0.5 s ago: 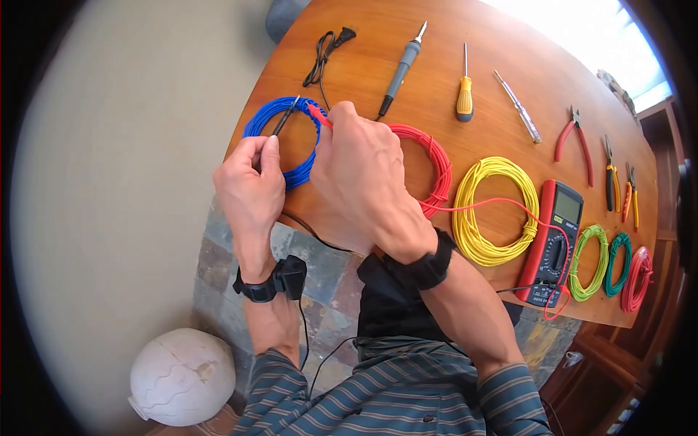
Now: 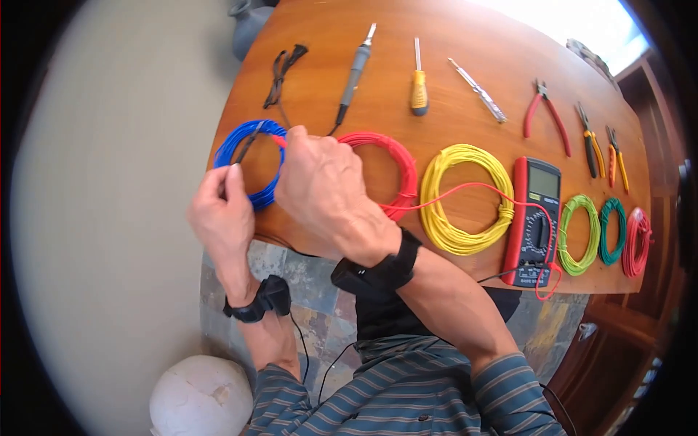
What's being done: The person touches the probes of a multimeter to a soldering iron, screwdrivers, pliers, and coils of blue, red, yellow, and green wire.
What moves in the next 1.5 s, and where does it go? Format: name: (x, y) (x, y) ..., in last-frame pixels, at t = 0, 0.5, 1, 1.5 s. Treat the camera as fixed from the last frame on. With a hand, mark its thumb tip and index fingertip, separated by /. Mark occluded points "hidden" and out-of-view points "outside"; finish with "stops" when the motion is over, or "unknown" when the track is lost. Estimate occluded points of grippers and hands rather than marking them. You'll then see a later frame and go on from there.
red multimeter probe: (280, 142) (419, 87) (549, 132) (574, 197)
black multimeter probe: (246, 146) (294, 129) (425, 142) (557, 243)
left hand: (233, 163)/(235, 173) (267, 153)/(269, 157) (390, 178)/(389, 168) (537, 273)/(551, 246)
right hand: (295, 158)/(305, 157) (427, 106)/(440, 115) (558, 171)/(561, 171) (572, 217)/(571, 212)

